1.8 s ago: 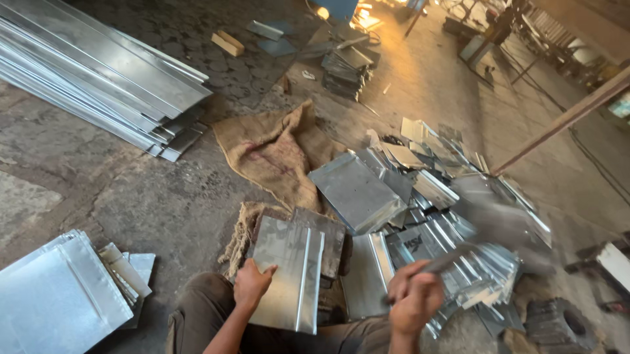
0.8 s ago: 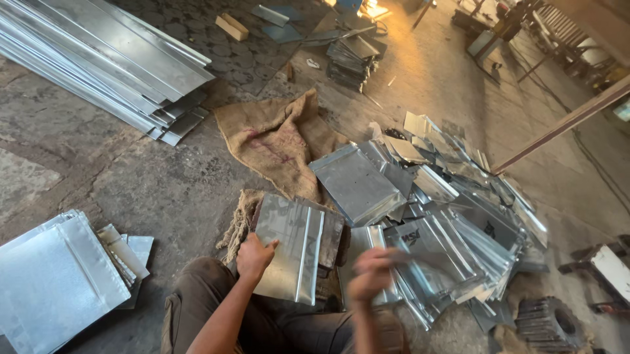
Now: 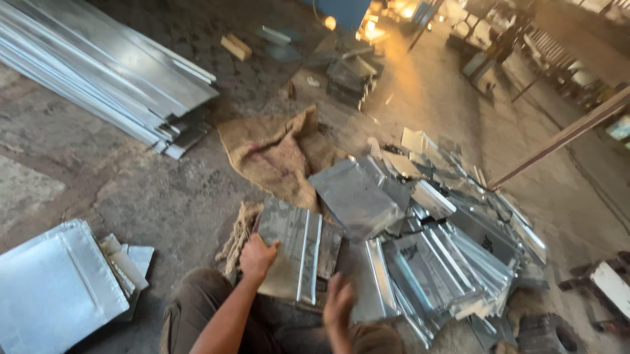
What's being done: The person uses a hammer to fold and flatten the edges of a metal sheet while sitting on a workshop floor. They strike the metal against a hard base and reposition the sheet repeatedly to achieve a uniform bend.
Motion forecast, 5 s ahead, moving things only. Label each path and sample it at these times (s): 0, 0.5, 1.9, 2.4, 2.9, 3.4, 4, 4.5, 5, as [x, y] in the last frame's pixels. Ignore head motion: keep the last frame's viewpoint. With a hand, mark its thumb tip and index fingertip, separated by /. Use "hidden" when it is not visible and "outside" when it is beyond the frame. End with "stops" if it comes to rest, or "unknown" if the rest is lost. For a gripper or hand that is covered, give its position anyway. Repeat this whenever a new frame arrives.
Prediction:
ribbed rectangular metal sheet: [287, 252] [285, 233] [286, 222] [285, 220] [286, 219] [284, 214] [283, 212] [283, 209] [280, 204]
dark metal hammer: [349, 267] [533, 288] [515, 285] [417, 250] [322, 255] [380, 259] [460, 286] [424, 256] [340, 257]
left hand: [278, 242]/[257, 243] [275, 226]/[254, 228] [275, 213]/[254, 216] [276, 211]/[254, 216] [276, 210]/[254, 213] [275, 206]/[255, 211] [273, 205]/[254, 210] [271, 201]/[252, 206] [268, 200]/[249, 207]
right hand: [346, 279]/[344, 283] [451, 275]/[437, 256] [417, 259]/[399, 240] [396, 279]/[384, 275] [325, 284]/[324, 290] [351, 280]/[349, 277] [394, 282]/[390, 270] [388, 285]/[383, 277] [341, 292]/[338, 298]

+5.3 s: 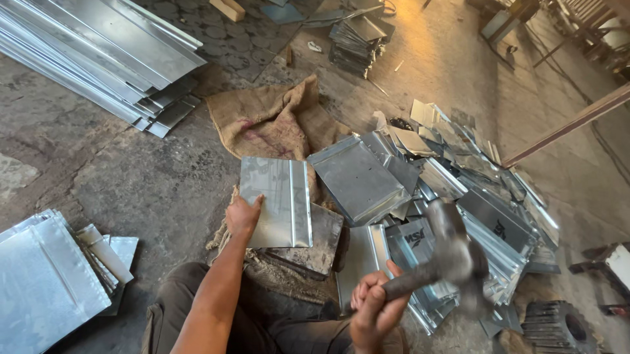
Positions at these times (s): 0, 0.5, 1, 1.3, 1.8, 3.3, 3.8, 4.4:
ribbed rectangular metal sheet: [277, 203] [277, 202] [277, 200] [276, 201] [277, 208] [279, 230] stops
dark metal hammer: [428, 272] [389, 257] [354, 261] [338, 268] [372, 264] [384, 272] [385, 270] [416, 283]
left hand: [263, 198]/[243, 205] [265, 197]/[244, 202] [265, 195]/[244, 200] [264, 196]/[244, 203] [265, 201]/[244, 209] [269, 226]/[243, 228] stops
right hand: [373, 294]/[381, 271] [364, 290]/[360, 284] [346, 296]/[345, 293] [329, 293]/[330, 292] [346, 291]/[350, 275] [366, 308]/[365, 299] [352, 286]/[347, 284] [370, 290]/[364, 288]

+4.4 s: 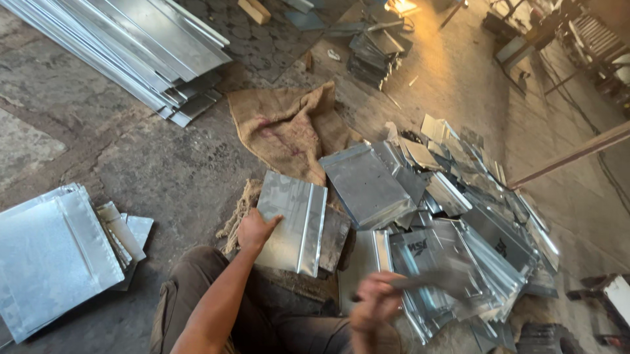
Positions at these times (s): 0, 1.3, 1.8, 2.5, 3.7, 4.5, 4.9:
ribbed rectangular metal sheet: [290, 224] [290, 218] [289, 213] [289, 210] [283, 217] [284, 281] [282, 285]
dark metal hammer: [423, 280] [394, 279] [448, 303] [429, 300] [316, 271] [369, 274] [476, 327]
left hand: [282, 217]/[257, 218] [283, 211]/[259, 213] [284, 205]/[259, 206] [283, 204]/[257, 207] [275, 214]/[249, 217] [273, 272]/[250, 269] [271, 276]/[248, 272]
right hand: [378, 283]/[371, 281] [363, 287]/[355, 285] [394, 306]/[388, 293] [379, 294]/[371, 289] [327, 286]/[317, 297] [363, 298]/[355, 299] [421, 306]/[414, 286]

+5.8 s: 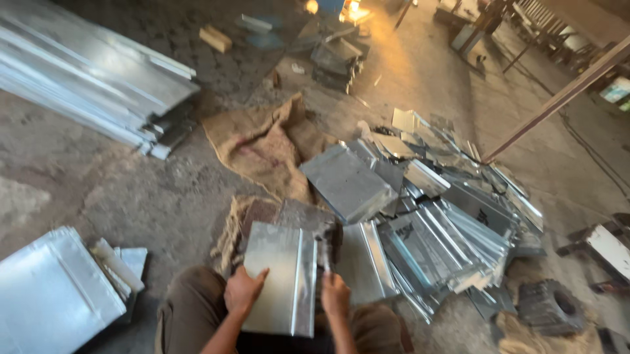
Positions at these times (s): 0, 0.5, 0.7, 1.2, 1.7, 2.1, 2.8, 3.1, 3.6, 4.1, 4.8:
ribbed rectangular metal sheet: [280, 279] [282, 275] [280, 277] [282, 277] [282, 273] [280, 270] [280, 269] [281, 265] [277, 255] [278, 249] [278, 246]
dark metal hammer: [326, 256] [368, 246] [340, 250] [349, 252] [405, 250] [343, 245] [373, 236] [369, 250] [399, 242] [342, 237] [370, 235]
left hand: [267, 270]/[246, 273] [269, 268]/[248, 274] [267, 267]/[247, 270] [270, 269]/[249, 272] [270, 263]/[248, 266] [268, 262]/[247, 263] [268, 261]/[248, 268] [270, 258]/[250, 265] [266, 247]/[246, 255] [266, 242]/[245, 249] [267, 238]/[247, 245]
right hand: [329, 267]/[331, 272] [344, 258]/[340, 261] [343, 268]/[338, 281] [339, 269]/[338, 272] [370, 264]/[363, 264] [348, 272]/[342, 281] [362, 270]/[355, 279] [348, 269]/[345, 274] [373, 264]/[365, 267] [345, 268]/[336, 280] [363, 268]/[353, 272]

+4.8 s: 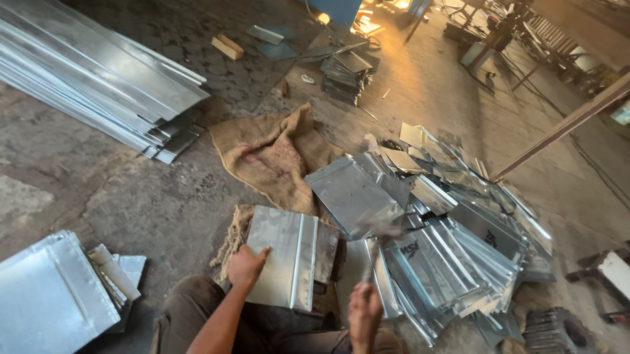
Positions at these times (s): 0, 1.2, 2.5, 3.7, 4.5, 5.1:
ribbed rectangular metal sheet: [281, 259] [284, 259] [280, 260] [279, 279] [280, 296] [278, 300]
dark metal hammer: [374, 254] [337, 278] [338, 279] [329, 277] [328, 270] [329, 271]
left hand: [270, 250]/[249, 256] [272, 248]/[251, 254] [268, 253]/[248, 262] [266, 272]/[245, 281] [267, 289]/[245, 294] [265, 289]/[244, 295]
right hand: [366, 287]/[355, 291] [337, 299]/[345, 282] [337, 304]/[344, 285] [332, 297]/[339, 279] [328, 294]/[334, 276] [333, 300]/[338, 280]

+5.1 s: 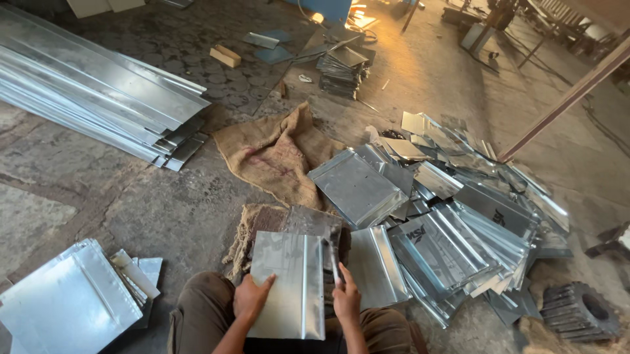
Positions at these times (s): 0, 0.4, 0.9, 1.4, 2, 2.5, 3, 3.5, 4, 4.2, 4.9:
ribbed rectangular metal sheet: [286, 285] [314, 218] [305, 249] [304, 251] [283, 234] [281, 232] [274, 229] [272, 230] [271, 228] [272, 229] [299, 293]
dark metal hammer: [334, 256] [387, 268] [384, 266] [378, 266] [346, 245] [337, 251] [324, 254] [322, 270] [321, 274] [326, 277] [336, 273]
left hand: [273, 275]/[255, 283] [289, 226]/[285, 231] [272, 252]/[278, 243] [295, 258]/[277, 257] [272, 236]/[252, 242] [269, 233]/[250, 237] [262, 233]/[244, 240] [260, 230]/[242, 239] [259, 230]/[240, 238] [259, 231]/[240, 239] [288, 293]/[273, 291]
right hand: [339, 283]/[343, 264] [382, 285]/[387, 277] [378, 286]/[382, 277] [368, 284]/[381, 273] [343, 280]/[350, 263] [337, 283]/[344, 266] [329, 286]/[333, 270] [328, 292]/[333, 275] [328, 298]/[332, 282] [323, 298]/[325, 306] [337, 291]/[336, 303]

